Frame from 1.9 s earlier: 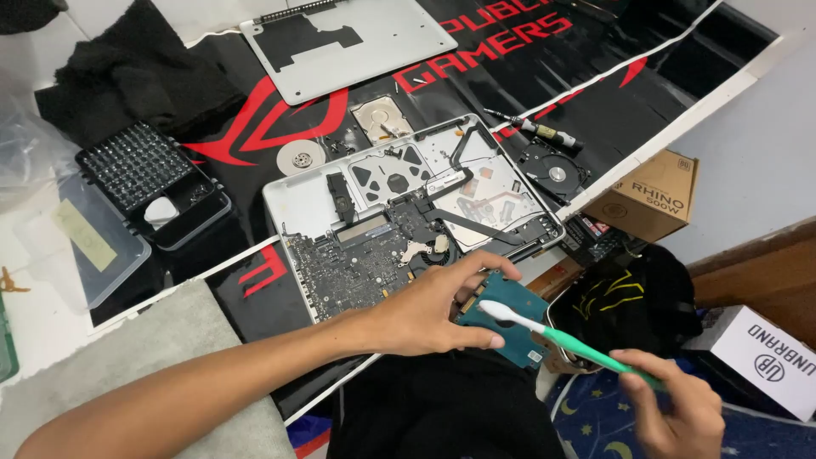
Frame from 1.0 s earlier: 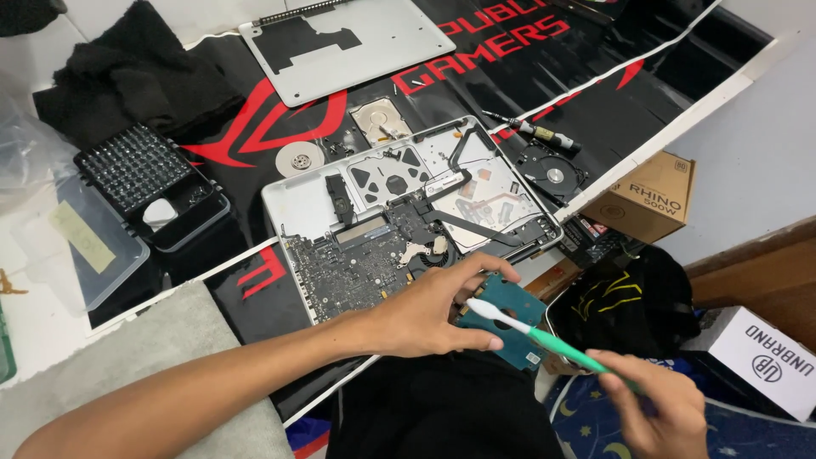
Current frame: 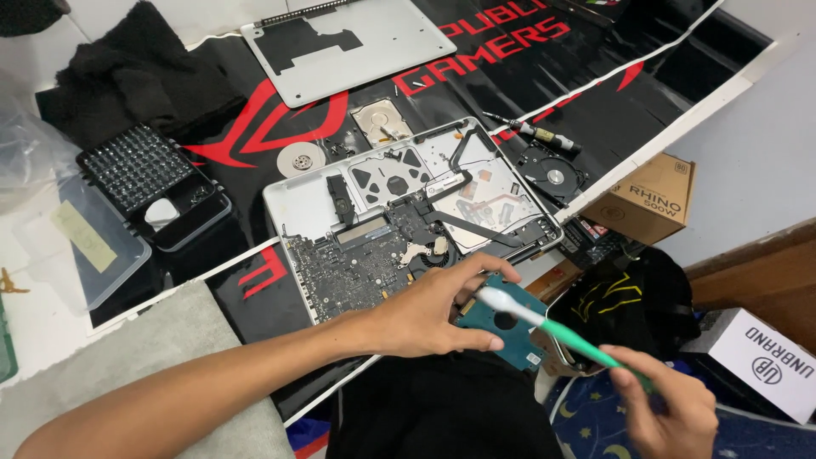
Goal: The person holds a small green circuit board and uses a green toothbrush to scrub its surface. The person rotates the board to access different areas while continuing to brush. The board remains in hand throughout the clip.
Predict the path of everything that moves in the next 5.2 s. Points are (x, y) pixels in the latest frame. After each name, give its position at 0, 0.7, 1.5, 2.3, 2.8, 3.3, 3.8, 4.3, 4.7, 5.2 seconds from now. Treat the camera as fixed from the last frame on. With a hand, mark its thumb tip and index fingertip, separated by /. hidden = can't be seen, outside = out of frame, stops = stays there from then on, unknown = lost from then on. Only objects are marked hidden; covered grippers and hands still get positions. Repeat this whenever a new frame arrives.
green and white toothbrush: (567, 338) (573, 332) (583, 362) (568, 357) (598, 330) (559, 356) (574, 333) (551, 357) (578, 344) (579, 354)
left hand: (498, 348)/(515, 285) (495, 365)/(517, 281) (495, 361)/(517, 280) stops
right hand: (614, 367)/(606, 345) (613, 364)/(604, 344) (635, 375)/(623, 359) (614, 378)/(601, 359) (642, 357)/(633, 341) (603, 381)/(591, 360) (612, 362)/(609, 344) (594, 380)/(588, 360) (629, 370)/(620, 357) (627, 377)/(616, 367)

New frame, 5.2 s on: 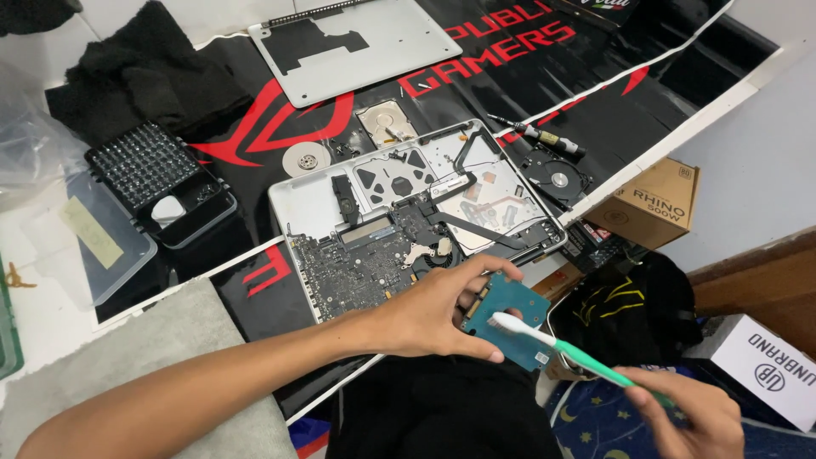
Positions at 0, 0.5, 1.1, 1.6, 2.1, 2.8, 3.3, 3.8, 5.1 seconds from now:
green and white toothbrush: (580, 357) (607, 349) (605, 358) (623, 350) (626, 351) (625, 347) (608, 353) (587, 352) (564, 346)
right hand: (629, 381)/(617, 371) (655, 372)/(648, 360) (658, 375)/(650, 365) (675, 369)/(665, 361) (679, 368)/(667, 364) (680, 364)/(670, 363) (665, 365)/(653, 362) (641, 372)/(631, 363) (611, 373)/(606, 357)

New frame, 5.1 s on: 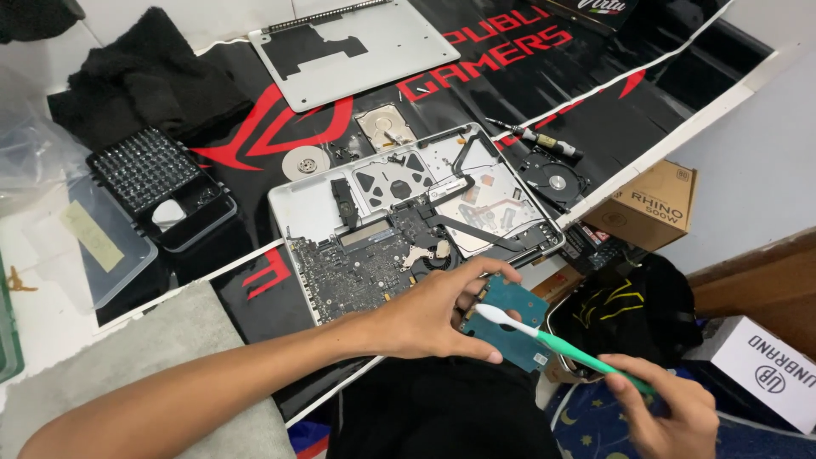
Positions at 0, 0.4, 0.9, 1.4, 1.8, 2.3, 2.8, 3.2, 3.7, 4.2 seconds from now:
green and white toothbrush: (564, 348) (561, 348) (560, 351) (561, 351) (570, 350) (576, 346) (579, 346) (580, 346) (578, 347) (570, 350)
left hand: (496, 361)/(520, 285) (497, 360)/(520, 284) (497, 361)/(520, 285) (497, 360)/(519, 284) (497, 361)/(519, 285) (498, 359)/(520, 284) (502, 355)/(521, 284) (506, 348)/(521, 287) (506, 321)/(520, 286) (508, 323)/(519, 287)

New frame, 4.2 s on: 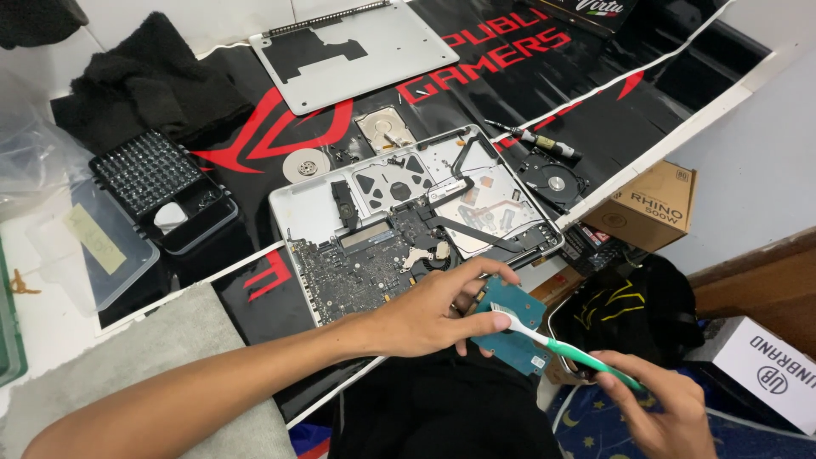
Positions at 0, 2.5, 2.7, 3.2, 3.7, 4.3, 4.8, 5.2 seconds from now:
small green circuit board: (506, 326) (524, 336) (529, 343) (537, 350) (528, 363) (538, 370) (532, 364) (499, 351)
green and white toothbrush: (569, 351) (586, 369) (585, 374) (565, 370) (576, 401) (582, 428) (577, 437) (528, 413)
left hand: (506, 323)/(517, 287) (520, 335)/(529, 295) (525, 346)/(537, 304) (528, 360)/(540, 300) (532, 373)/(546, 353) (530, 421)/(547, 312) (523, 313)/(564, 342) (506, 292)/(564, 339)
right hand: (601, 377)/(594, 356) (659, 402)/(657, 375) (588, 395)/(594, 323) (583, 387)/(564, 362) (559, 397)/(561, 369) (574, 381)/(582, 368) (569, 384)/(575, 373) (524, 383)/(539, 358)

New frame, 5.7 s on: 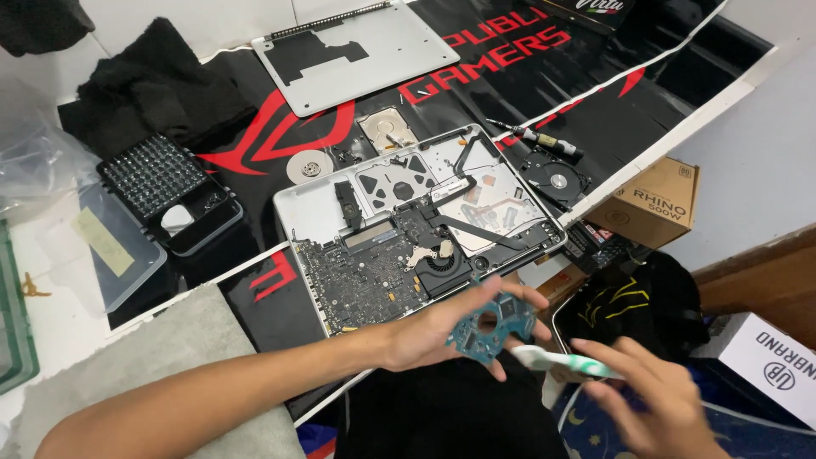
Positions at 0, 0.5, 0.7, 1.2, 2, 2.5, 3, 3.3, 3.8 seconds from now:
small green circuit board: (490, 325) (478, 305) (478, 315) (473, 313) (474, 305) stops
green and white toothbrush: (576, 363) (601, 371) (571, 361) (569, 343) (576, 353) (599, 354) (597, 360) (575, 351) (591, 350)
left hand: (492, 277)/(546, 309) (476, 253)/(536, 280) (470, 254)/(538, 295) (468, 249)/(538, 301) (467, 245)/(538, 297) (467, 244)/(539, 293) (467, 247)/(539, 297) stops
right hand: (583, 384)/(578, 340) (623, 385)/(620, 357) (600, 371)/(585, 349) (597, 364)/(584, 344) (615, 360)/(594, 345) (642, 365)/(636, 344) (628, 363)/(624, 350) (601, 358)/(597, 346) (629, 355)/(618, 349)

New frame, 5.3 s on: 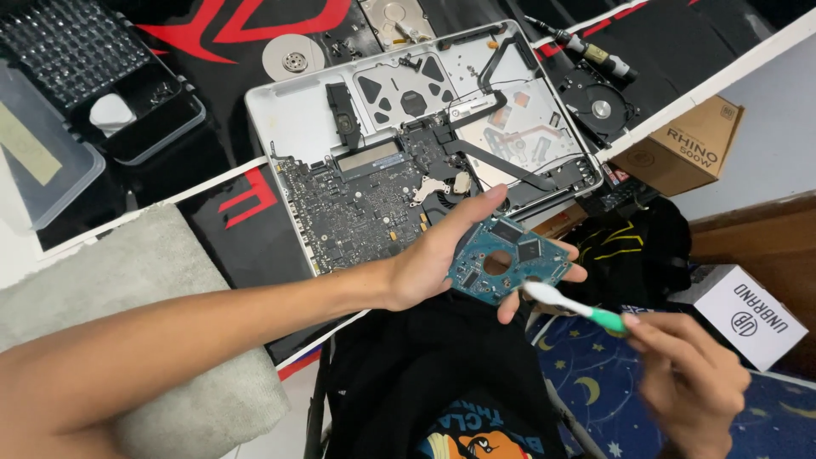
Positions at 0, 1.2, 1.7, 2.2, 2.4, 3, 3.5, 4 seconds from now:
green and white toothbrush: (599, 316) (593, 306) (599, 306) (590, 295) (582, 311) (568, 315) (576, 317) (556, 311)
left hand: (502, 190)/(575, 260) (502, 187)/(572, 269) (501, 189)/(574, 270) (504, 194)/(578, 265) (501, 198)/(556, 266) (499, 188)/(572, 254) (491, 184)/(570, 250) (491, 183)/(563, 251)
right hand: (644, 323)/(633, 316) (630, 328)/(620, 318) (634, 324)/(623, 312) (621, 323)/(616, 305) (624, 326)/(613, 313) (612, 331)/(598, 320) (617, 329)/(602, 320) (593, 334)/(581, 316)

